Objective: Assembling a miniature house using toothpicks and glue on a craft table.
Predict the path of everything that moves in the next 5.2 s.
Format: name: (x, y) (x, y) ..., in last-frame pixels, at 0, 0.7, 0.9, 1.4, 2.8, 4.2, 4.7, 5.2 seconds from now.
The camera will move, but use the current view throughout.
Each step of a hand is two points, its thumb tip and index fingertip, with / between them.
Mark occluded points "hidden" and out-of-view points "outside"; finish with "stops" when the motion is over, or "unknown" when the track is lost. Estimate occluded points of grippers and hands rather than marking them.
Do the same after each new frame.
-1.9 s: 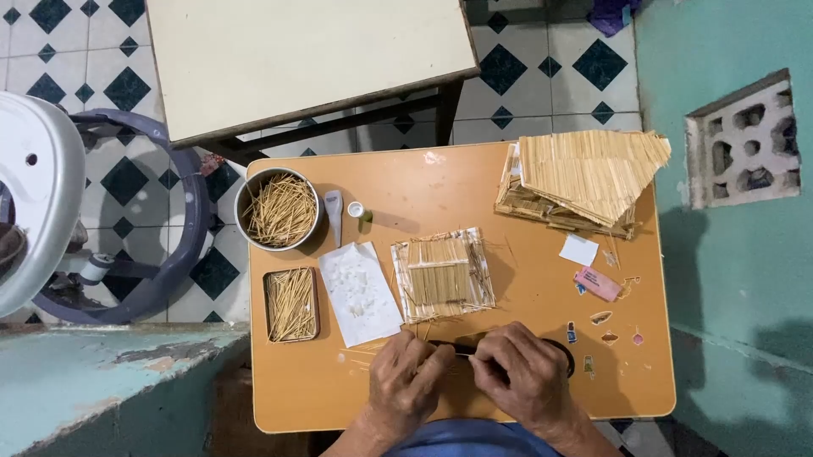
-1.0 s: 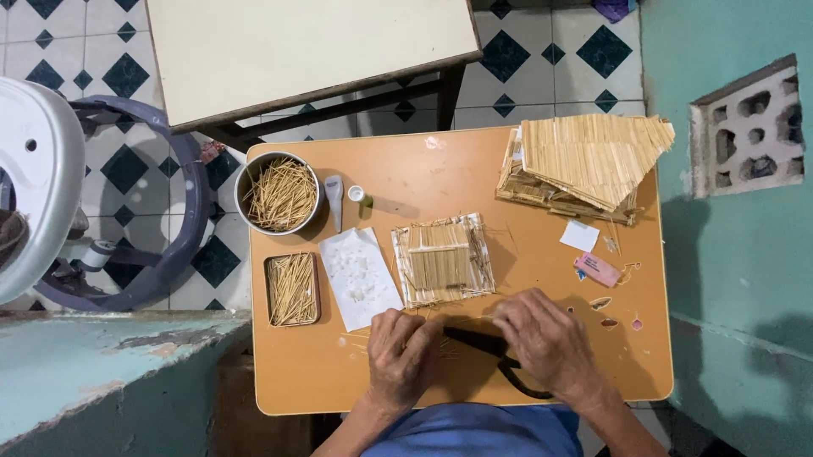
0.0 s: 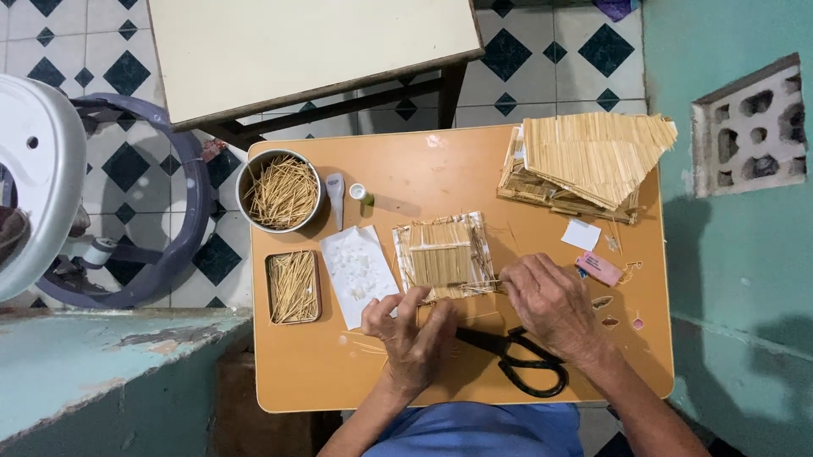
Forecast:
left hand: (438, 305)/(445, 312) (430, 297)/(450, 300) (428, 295)/(444, 305) (440, 287)/(453, 294) (459, 303)/(462, 289) (465, 296)/(472, 301) (460, 294)/(471, 298) (466, 295)/(472, 298)
right hand: (511, 275)/(511, 278) (500, 270)/(505, 272) (498, 268)/(504, 274) (497, 276)/(499, 280) (492, 307)/(504, 289) (489, 284)/(483, 277) (483, 287)/(479, 268) (477, 291)/(483, 287)

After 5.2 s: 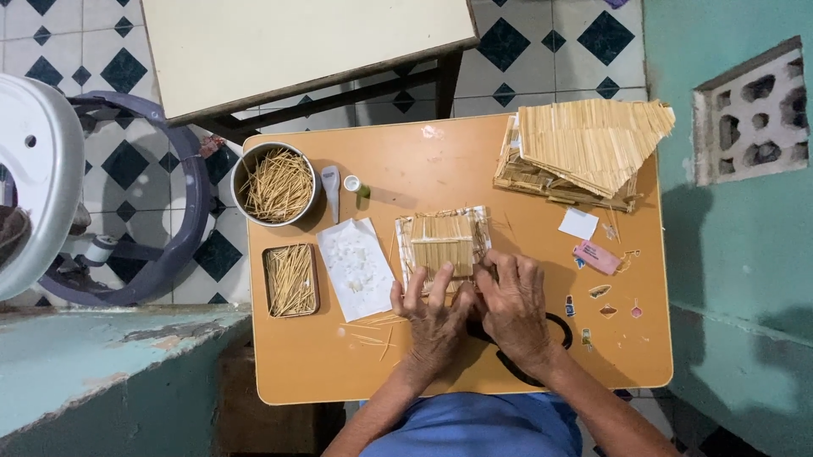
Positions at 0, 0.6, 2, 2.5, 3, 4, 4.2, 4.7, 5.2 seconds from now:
left hand: (461, 286)/(467, 289) (461, 288)/(463, 292) (444, 277)/(461, 280) (451, 278)/(461, 282) (448, 278)/(460, 278) (449, 286)/(459, 275) (444, 279)/(457, 275) (433, 285)/(453, 281) (449, 290)/(454, 280)
right hand: (471, 282)/(478, 277) (470, 280)/(479, 285) (507, 291)/(501, 298) (505, 295)/(499, 287) (482, 291)/(478, 272) (482, 278)/(471, 274) (480, 282)/(477, 275) (471, 296)/(490, 275) (476, 289)/(482, 280)

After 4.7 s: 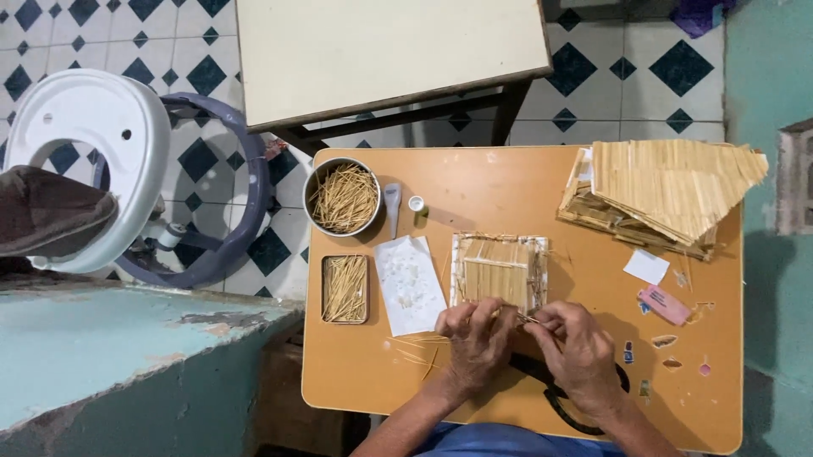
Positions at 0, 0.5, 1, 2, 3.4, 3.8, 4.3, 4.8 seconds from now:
small toothpick house: (498, 273) (497, 274) (503, 273) (503, 276) (502, 277) (500, 274) (498, 219) (499, 203)
left hand: (490, 314)/(511, 313) (504, 320)/(511, 310) (496, 316)/(514, 309) (502, 313)/(515, 315) (488, 330)/(463, 305) (487, 318)/(466, 280) (486, 267)/(464, 216) (488, 253)/(470, 203)
right hand: (526, 329)/(549, 311) (534, 324)/(543, 316) (549, 330)/(541, 308) (543, 319)/(554, 313) (527, 341)/(558, 287) (521, 316)/(557, 272) (514, 262)/(550, 220) (519, 251)/(543, 212)

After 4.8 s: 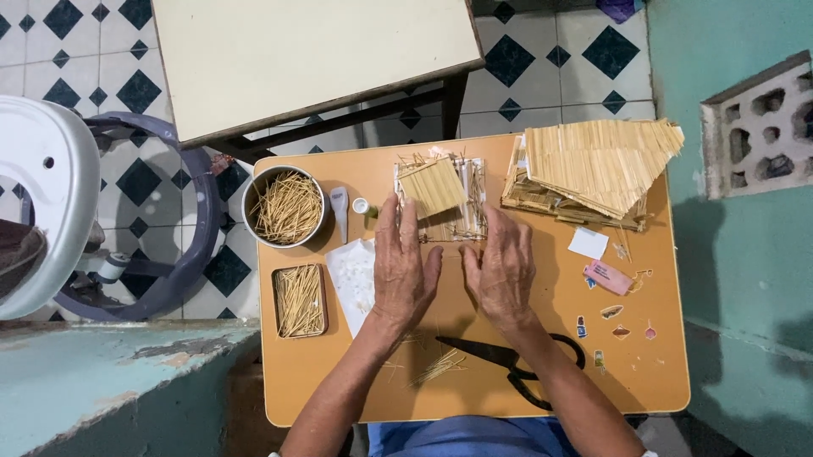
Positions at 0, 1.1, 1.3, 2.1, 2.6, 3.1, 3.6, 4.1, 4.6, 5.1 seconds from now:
small white paper square: (588, 242) (588, 242) (588, 242) (588, 242) (588, 242) (588, 242) (588, 242) (592, 238) (547, 275) hidden
pink rectangular packet: (608, 278) (608, 278) (608, 278) (608, 278) (608, 278) (608, 278) (608, 278) (610, 278) (571, 308) (582, 305)
left hand: (437, 248)/(410, 199) (438, 203)/(452, 161) (440, 201)/(451, 159) (439, 204)/(449, 151) (484, 236)/(496, 205) (539, 202)/(504, 162) (541, 201)/(512, 163) (603, 294)/(605, 249) (533, 307)/(550, 287) (490, 301)/(499, 293)
right hand: (468, 242)/(484, 201) (481, 202)/(478, 177) (480, 206)/(478, 179) (485, 208)/(482, 181) (678, 210)/(687, 196) (664, 196)/(670, 181) (629, 223)/(651, 211) (649, 236)/(667, 225) (573, 310)/(581, 301) (637, 250)/(634, 247)

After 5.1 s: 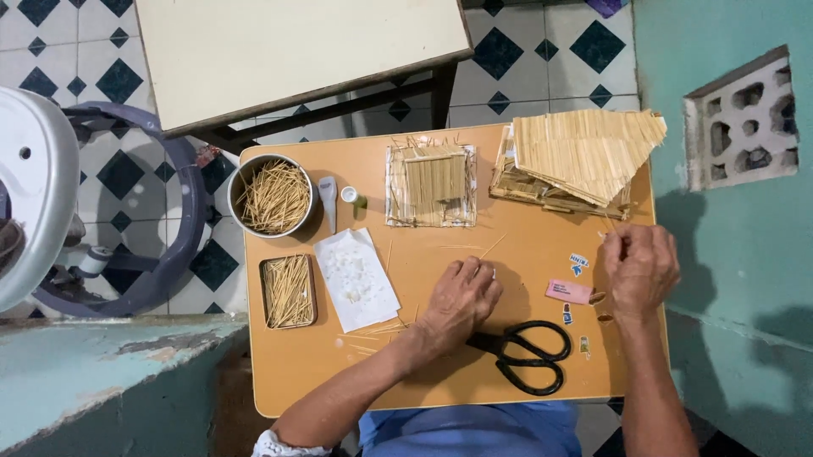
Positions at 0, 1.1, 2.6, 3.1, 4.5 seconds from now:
single toothpick: (610, 225) hidden (573, 213) (580, 208) hidden
left hand: (480, 289)/(489, 281) (458, 272)/(470, 261) (549, 217)/(551, 215) (547, 209)/(550, 205) (551, 205)/(553, 208)
right hand: (623, 238)/(621, 235) (629, 241)/(658, 232) (597, 222)/(601, 214) (609, 218)/(637, 204) (608, 213)/(638, 191)

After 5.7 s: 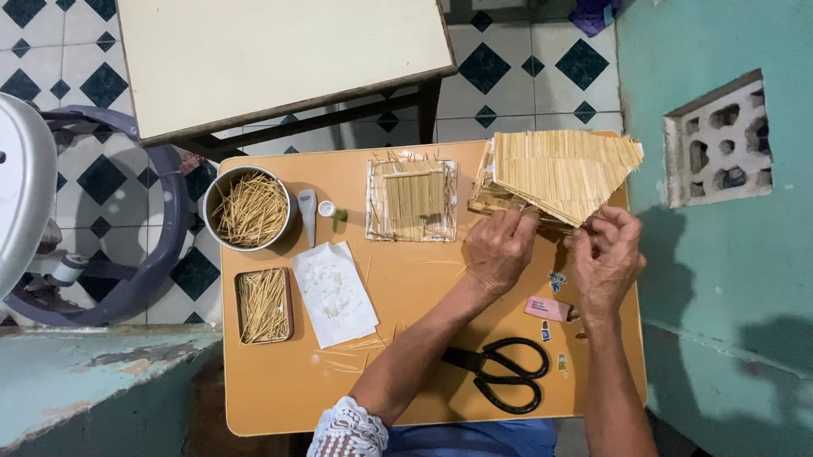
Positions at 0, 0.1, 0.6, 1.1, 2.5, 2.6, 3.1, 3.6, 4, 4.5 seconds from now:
left hand: (529, 220)/(528, 224) (527, 219)/(527, 223) (532, 221)/(528, 224) (531, 222)/(526, 226) (529, 252)/(533, 244) (530, 257)/(546, 231) (533, 251)/(544, 219) (536, 233)/(537, 230) (539, 232)/(538, 232) (525, 242)/(527, 238)
right hand: (585, 230)/(611, 208) (583, 231)/(609, 210) (563, 230)/(608, 208) (569, 229)/(611, 208) (583, 238)/(617, 219) (583, 239)/(607, 225) (584, 247)/(593, 236) (571, 249)/(575, 238) (563, 237)/(560, 230) (616, 246)/(619, 248)

